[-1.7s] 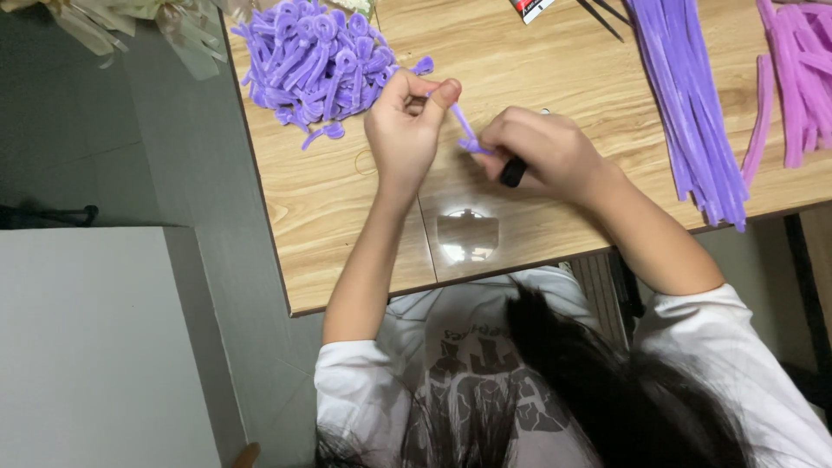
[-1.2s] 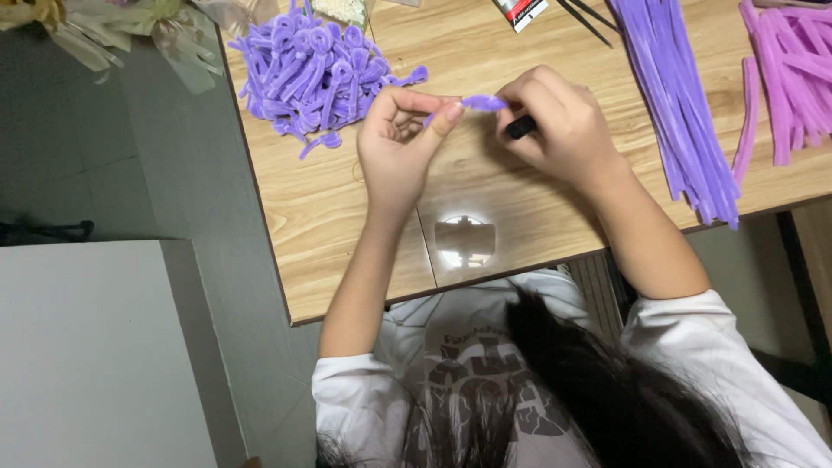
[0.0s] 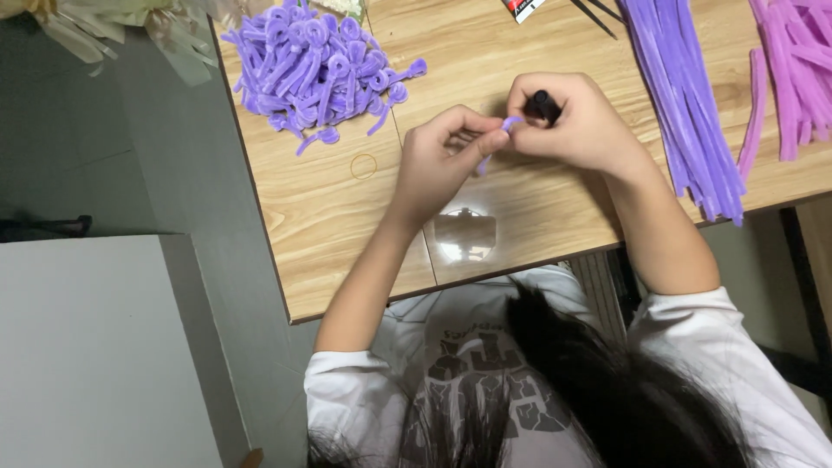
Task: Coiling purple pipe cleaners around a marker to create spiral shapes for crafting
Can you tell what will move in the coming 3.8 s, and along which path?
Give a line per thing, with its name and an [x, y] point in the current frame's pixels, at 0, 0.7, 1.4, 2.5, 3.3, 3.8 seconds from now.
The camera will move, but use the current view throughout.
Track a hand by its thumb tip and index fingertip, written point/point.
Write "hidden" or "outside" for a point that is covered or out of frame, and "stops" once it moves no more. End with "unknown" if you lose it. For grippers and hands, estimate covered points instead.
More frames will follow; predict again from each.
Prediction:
white marker with black cap: [543, 107] [513, 138] [528, 128] [687, 37] [546, 122] [554, 63]
purple pipe cleaner: [504, 129] [487, 143] [500, 139] [300, 46] hidden hidden
purple pipe cleaner: hidden hidden hidden hidden [505, 122] [433, 129]
left hand: [504, 137]/[501, 135] [491, 150]/[476, 141] [495, 141]/[483, 148] [296, 53]/[292, 53] [474, 105]/[476, 79] [424, 87]/[441, 81]
right hand: [509, 133]/[524, 132] [492, 161]/[504, 145] [508, 147]/[517, 139] [663, 55]/[682, 62] [509, 137]/[521, 128] [599, 57]/[586, 48]

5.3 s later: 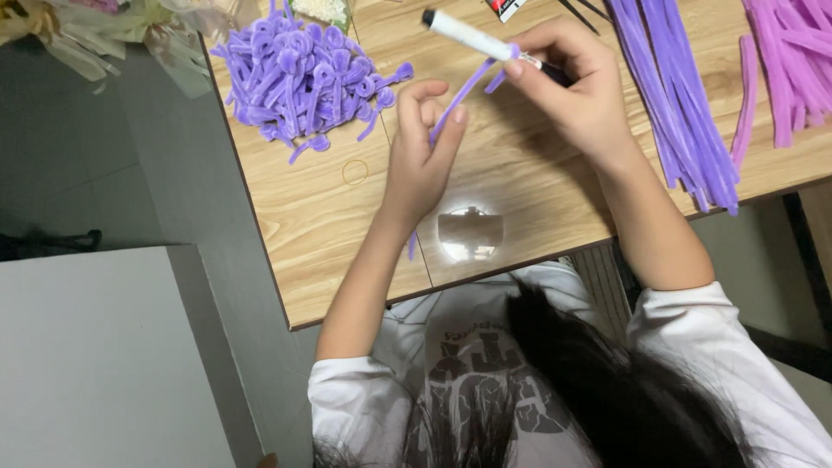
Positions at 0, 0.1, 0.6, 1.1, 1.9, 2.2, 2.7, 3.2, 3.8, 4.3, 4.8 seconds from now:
white marker with black cap: [497, 49] [490, 59] [477, 76] [480, 129] [487, 81] [480, 117] [455, 119] [451, 98] [448, 118] [491, 105] [520, 117]
purple pipe cleaner: [458, 100] [479, 91] [479, 79] [474, 129] [477, 82] [465, 122] [460, 116] [440, 95] [465, 124] [475, 133] [519, 152]
left hand: [458, 113]/[448, 94] [469, 125]/[464, 128] [467, 127]/[474, 122] [446, 121]/[450, 137] [446, 113]/[447, 123] [386, 134]/[448, 88] [462, 123]/[472, 75] [439, 111]/[432, 118] [455, 139]/[468, 145] [479, 122]/[473, 98] [505, 135]/[503, 161]
right hand: [508, 64]/[511, 51] [504, 71]/[507, 60] [495, 85]/[494, 68] [495, 135]/[489, 118] [500, 88]/[498, 75] [494, 127]/[490, 107] [471, 127]/[470, 110] [469, 126]/[487, 95] [487, 129]/[459, 144] [492, 116]/[495, 100] [566, 23]/[561, 56]

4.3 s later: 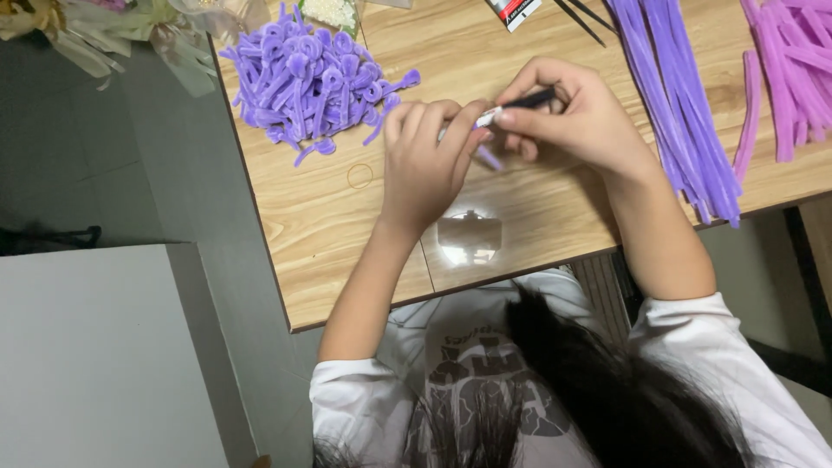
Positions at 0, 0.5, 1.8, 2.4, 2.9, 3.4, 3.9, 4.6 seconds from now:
white marker with black cap: [498, 113] [526, 126] [564, 134] [538, 148] [543, 145] [523, 151] [518, 184] [547, 146]
purple pipe cleaner: [481, 140] [524, 160] [481, 118] [472, 124] [468, 132] [472, 152] [467, 160] [496, 126]
left hand: [486, 130]/[481, 106] [511, 143]/[508, 169] [476, 120]/[474, 92] [485, 132]/[471, 102] [491, 142]/[483, 111] [468, 130]/[447, 137] [450, 112]/[425, 125] [477, 142]/[456, 155]
right hand: [499, 124]/[502, 108] [574, 34]/[569, 67] [502, 105]/[507, 96] [503, 120]/[496, 125] [481, 136]/[482, 134] [487, 144]/[485, 140] [486, 167]/[480, 168] [509, 126]/[518, 121]

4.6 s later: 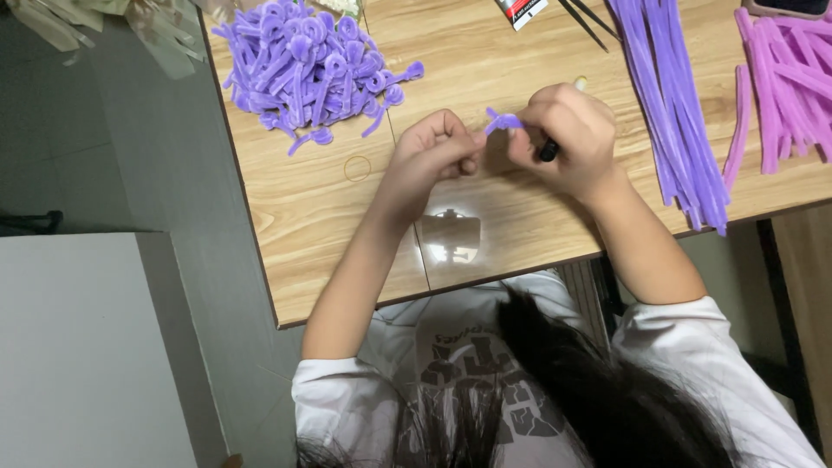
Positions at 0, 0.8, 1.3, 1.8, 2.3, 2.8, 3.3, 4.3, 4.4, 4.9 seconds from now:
white marker with black cap: [551, 146] [550, 126] [529, 136] [526, 138] [524, 149] [534, 137] [520, 145] [692, 51] [685, 53] [646, 47]
purple pipe cleaner: [502, 122] [513, 130] [501, 140] [499, 137] [492, 150] [499, 151] [479, 144] [281, 56] hidden hidden
left hand: [483, 138]/[460, 150] [494, 139]/[511, 133] [486, 140]/[484, 146] [490, 139]/[491, 147] [493, 167]/[490, 154] [495, 152]/[486, 157] [481, 148]/[474, 152] [295, 59]/[259, 36] [275, 63]/[261, 37] [395, 80]/[406, 71]
right hand: [515, 123]/[524, 119] [511, 129]/[521, 132] [495, 147]/[512, 146] [496, 142]/[515, 140] [492, 155]/[508, 150] [502, 151]/[507, 148] [484, 136]/[498, 137] [645, 76]/[674, 69] [651, 73]/[670, 68] [623, 48]/[623, 39]

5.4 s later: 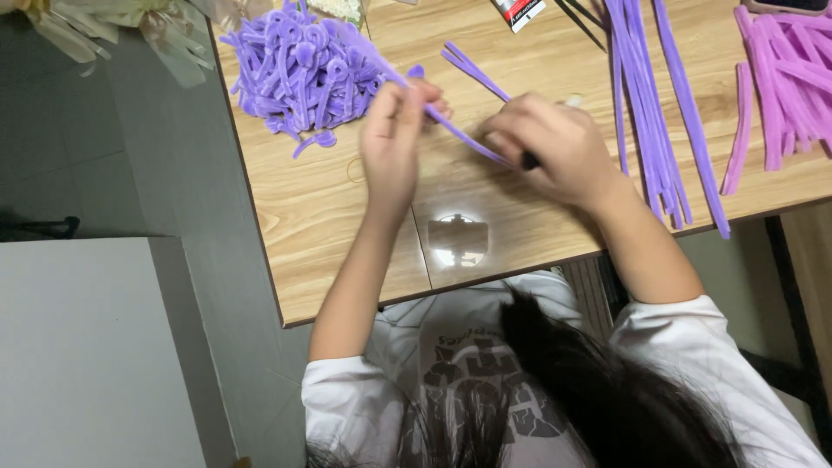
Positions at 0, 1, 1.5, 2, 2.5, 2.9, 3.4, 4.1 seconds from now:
white marker with black cap: [534, 156] [473, 90] [482, 73] [475, 178] [474, 153] [478, 116] [483, 98] [483, 127]
purple pipe cleaner: [435, 114] [478, 117] [479, 110] [487, 161] [485, 143] [484, 114] [491, 97] [484, 128]
left hand: [416, 94]/[432, 101] [486, 127]/[487, 145] [479, 126]/[479, 128] [479, 150]/[479, 151] [469, 126]/[465, 132] [466, 127]/[448, 148] [461, 121]/[452, 147] [461, 155]/[483, 105]
right hand: [494, 135]/[485, 132] [515, 115]/[486, 92] [506, 101]/[501, 91] [501, 173]/[487, 157] [504, 144]/[490, 130] [498, 115]/[490, 98] [507, 99]/[507, 81] [498, 134]/[494, 114]

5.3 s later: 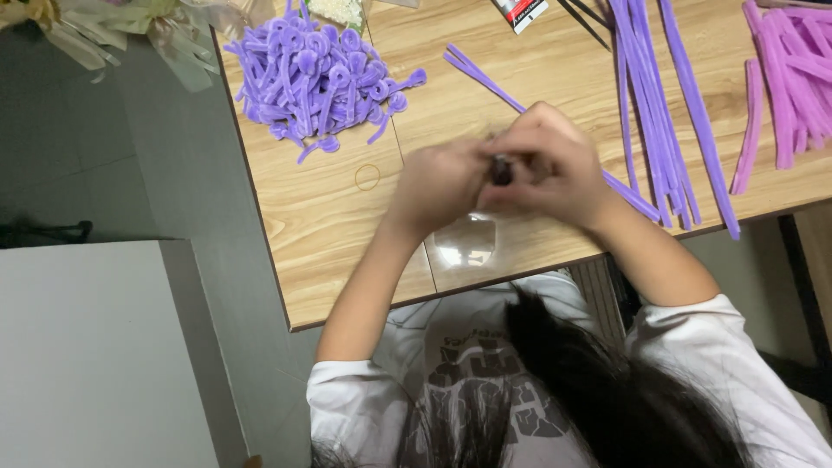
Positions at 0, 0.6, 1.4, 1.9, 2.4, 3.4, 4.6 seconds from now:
white marker with black cap: [502, 170] [451, 95] [543, 112] [544, 149] [608, 107] [590, 136] [565, 150]
purple pipe cleaner: hidden [463, 103] [528, 168] [544, 179] [468, 125] [502, 121] [497, 140]
left hand: [495, 167]/[473, 173] [459, 116]/[449, 135] [511, 153]/[515, 159] [531, 163]/[514, 179] [450, 98]/[479, 151] [488, 124]/[501, 109] [503, 152]/[507, 125]
right hand: [482, 194]/[487, 144] [508, 118]/[481, 134] [569, 70]/[551, 89] [577, 64]/[597, 100] [684, 30]/[696, 55] [541, 95]/[540, 81] [515, 148]/[533, 118]

